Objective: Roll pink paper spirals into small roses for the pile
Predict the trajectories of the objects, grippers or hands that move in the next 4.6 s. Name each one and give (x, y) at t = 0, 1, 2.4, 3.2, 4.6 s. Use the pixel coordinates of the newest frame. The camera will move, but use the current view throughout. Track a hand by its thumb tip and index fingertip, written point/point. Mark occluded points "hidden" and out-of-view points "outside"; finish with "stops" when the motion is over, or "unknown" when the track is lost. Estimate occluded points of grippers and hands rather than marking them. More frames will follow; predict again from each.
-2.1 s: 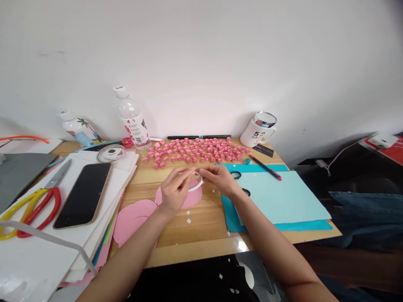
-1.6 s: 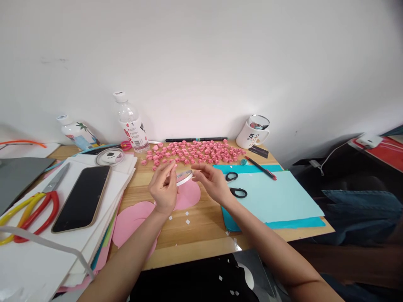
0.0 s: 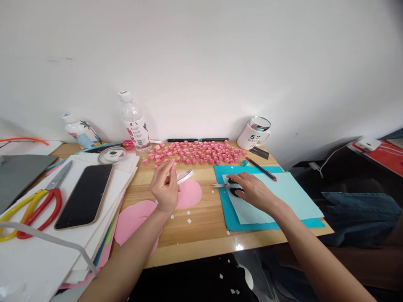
thin white tape roll: (183, 176) (182, 176) (180, 180) (186, 185) (186, 185)
small black-handled scissors: (229, 185) (200, 186) (217, 183) (220, 181) (229, 177)
small pink paper rose: (174, 164) (174, 164) (195, 180) (194, 174) (194, 173)
left hand: (174, 168)/(174, 161) (173, 167)/(172, 159) (193, 183)/(200, 182) (195, 174)/(194, 170) (195, 174)/(194, 170)
right hand: (241, 188)/(227, 177) (195, 196)/(195, 182) (216, 181)/(214, 184) (216, 175)/(218, 179) (196, 174)/(197, 178)

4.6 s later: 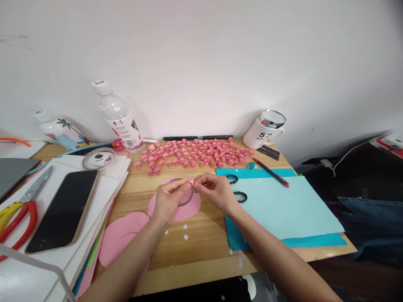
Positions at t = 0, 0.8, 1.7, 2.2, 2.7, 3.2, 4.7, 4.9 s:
right hand: (193, 184)/(195, 189) (195, 182)/(199, 175) (194, 185)/(196, 185) (193, 187)/(192, 190) stops

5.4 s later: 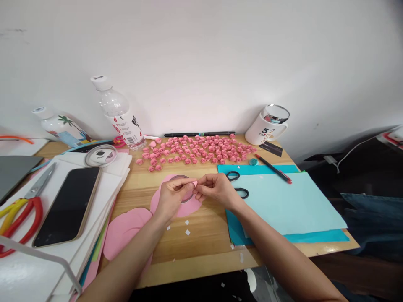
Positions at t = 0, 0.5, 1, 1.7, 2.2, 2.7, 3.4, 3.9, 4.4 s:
small pink paper rose: (195, 183) (195, 182) (185, 176) (192, 179) (193, 179) (194, 180) (195, 181) (191, 182) (193, 179)
left hand: (196, 184)/(196, 179) (195, 184)/(196, 179) (186, 175)/(185, 171) (191, 179)/(192, 176) (192, 179)/(193, 175) (193, 180)/(193, 177) (197, 183)/(195, 181) (193, 182)/(191, 178) (196, 185)/(194, 175)
right hand: (193, 187)/(194, 189) (194, 186)/(195, 190) (204, 180)/(201, 180) (200, 181)/(196, 183) (198, 182)/(195, 184) (198, 182)/(196, 183) (197, 186)/(193, 181) (195, 186)/(190, 182) (196, 182)/(195, 177)

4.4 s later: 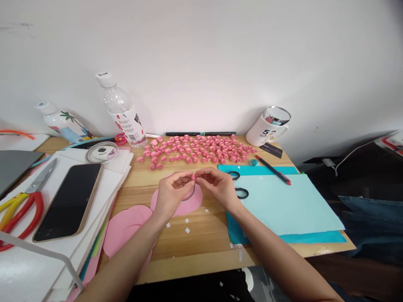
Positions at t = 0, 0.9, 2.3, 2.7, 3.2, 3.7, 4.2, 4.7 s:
small pink paper rose: (194, 177) (193, 177) (189, 174) (182, 164) (137, 161) stops
left hand: (197, 183)/(195, 174) (195, 180)/(193, 175) (188, 175)/(188, 173) (175, 171)/(174, 166) (179, 195)/(187, 184) (176, 193)/(184, 182) (158, 181)/(160, 167) (153, 170)/(148, 159)
right hand: (197, 180)/(196, 175) (197, 182)/(194, 177) (192, 186)/(192, 166) (184, 167)/(179, 155) (141, 163)/(143, 157) (144, 166)/(143, 157) (176, 163)/(175, 166) (193, 187)/(189, 183)

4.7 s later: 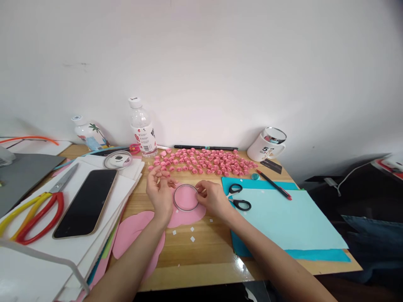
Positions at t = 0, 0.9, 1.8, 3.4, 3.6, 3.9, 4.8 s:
thin white tape roll: (186, 197) (206, 187) (207, 186) (198, 201) stops
pink paper spiral: (184, 208) (184, 205) (186, 191) (189, 177) (188, 174) (197, 176) (195, 184)
left hand: (166, 177)/(162, 167) (180, 203)/(180, 200) (187, 185)/(186, 187) (182, 169)/(186, 168) (180, 168)/(185, 167) (189, 173)/(196, 171) (195, 180)/(195, 183)
right hand: (199, 196)/(196, 191) (214, 185)/(212, 183) (215, 184)/(212, 182) unknown

